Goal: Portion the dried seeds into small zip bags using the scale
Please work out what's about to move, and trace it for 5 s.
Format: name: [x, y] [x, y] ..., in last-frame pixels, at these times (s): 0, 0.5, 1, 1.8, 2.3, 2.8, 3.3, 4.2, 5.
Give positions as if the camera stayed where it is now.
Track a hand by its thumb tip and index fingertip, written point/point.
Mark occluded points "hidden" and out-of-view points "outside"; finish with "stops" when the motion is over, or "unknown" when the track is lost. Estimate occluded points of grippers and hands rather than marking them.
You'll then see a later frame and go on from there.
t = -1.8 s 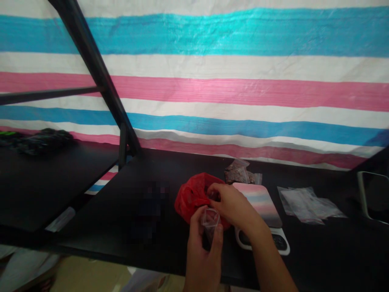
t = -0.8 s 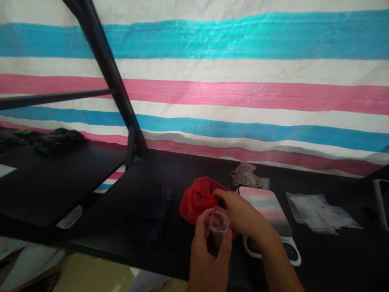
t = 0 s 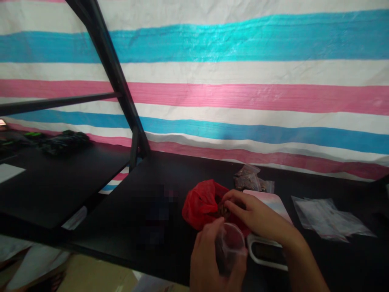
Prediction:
small clear zip bag: [230, 244] [221, 214] [221, 210] [214, 206] [214, 206] [217, 206] [215, 205] hidden [203, 223]
small clear scoop cup: [224, 208] [230, 191] [225, 194] [222, 196] [221, 196] [223, 198] [221, 197] [220, 203] [217, 204]
left hand: [235, 245]/[221, 219] [233, 219]/[215, 197] [228, 210]/[217, 192] [223, 207]/[211, 188] [222, 205]/[212, 190] [214, 205]/[214, 190] [218, 206]/[213, 191] unknown
right hand: [225, 201]/[221, 205] [232, 184]/[229, 185] [229, 189]/[226, 188] [223, 202]/[214, 195] [227, 201]/[212, 192] [227, 205]/[214, 195] [226, 203]/[212, 193] [223, 205]/[215, 199] [212, 206]/[209, 205]

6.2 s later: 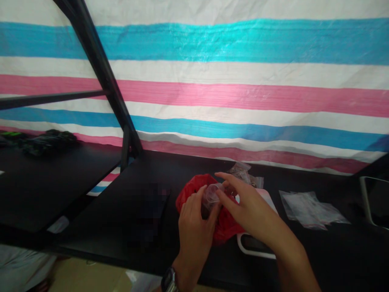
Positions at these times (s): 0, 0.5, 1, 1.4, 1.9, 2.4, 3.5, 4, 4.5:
small clear zip bag: [210, 201] [192, 203] [188, 209] [186, 205] [206, 205] [204, 201] [229, 246] [228, 247] [235, 254]
small clear scoop cup: [216, 191] [212, 203] [204, 194] [208, 191] [215, 187] [217, 179] hidden [215, 211] [216, 201]
left hand: [215, 199]/[206, 187] [197, 201]/[191, 189] [192, 200]/[190, 195] [192, 199]/[185, 191] [212, 203]/[202, 188] [209, 198]/[200, 186] [233, 246]/[225, 225] [233, 248]/[227, 226] [240, 257]/[230, 232]
right hand: [218, 190]/[212, 175] [213, 205]/[206, 199] [201, 197]/[198, 192] [204, 198]/[199, 198] [220, 192]/[214, 181] [221, 187]/[215, 177] [219, 212]/[213, 211] [218, 210]/[214, 213] [219, 198]/[214, 199]

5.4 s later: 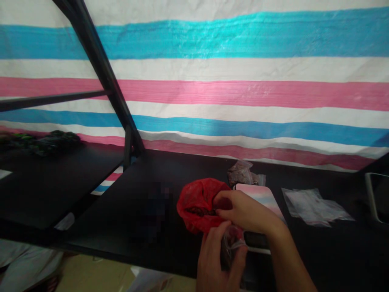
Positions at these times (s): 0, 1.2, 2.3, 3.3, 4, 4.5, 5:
small clear zip bag: [232, 244] [207, 207] [198, 205] [208, 198] [212, 201] [217, 204] [221, 219]
left hand: [237, 244]/[228, 224] [212, 207]/[201, 190] [204, 206]/[189, 191] [199, 192]/[204, 185] [203, 189]/[211, 190] [217, 198]/[215, 191] [219, 201]/[222, 215]
right hand: [221, 212]/[213, 210] [225, 178]/[220, 174] [219, 202]/[211, 200] [218, 186]/[214, 191] [222, 186]/[218, 191] [222, 187]/[219, 191] [215, 197]/[210, 199]

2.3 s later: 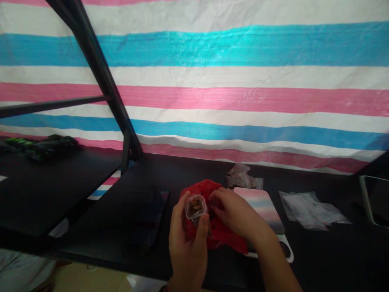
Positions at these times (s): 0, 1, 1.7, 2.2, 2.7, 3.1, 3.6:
small clear zip bag: [196, 210] [206, 203] [209, 206] [214, 208] [219, 223] [221, 227] [223, 227]
left hand: [201, 210]/[186, 195] [196, 196]/[201, 190] [200, 193]/[209, 194] [214, 202]/[213, 196] [217, 205]/[220, 220] [215, 213]/[223, 224] [215, 211]/[226, 222]
right hand: [217, 206]/[208, 204] [215, 191]/[211, 195] [219, 191]/[215, 195] [220, 191]/[216, 195] [213, 201]/[208, 204] [216, 206]/[209, 211] [218, 206]/[210, 211]

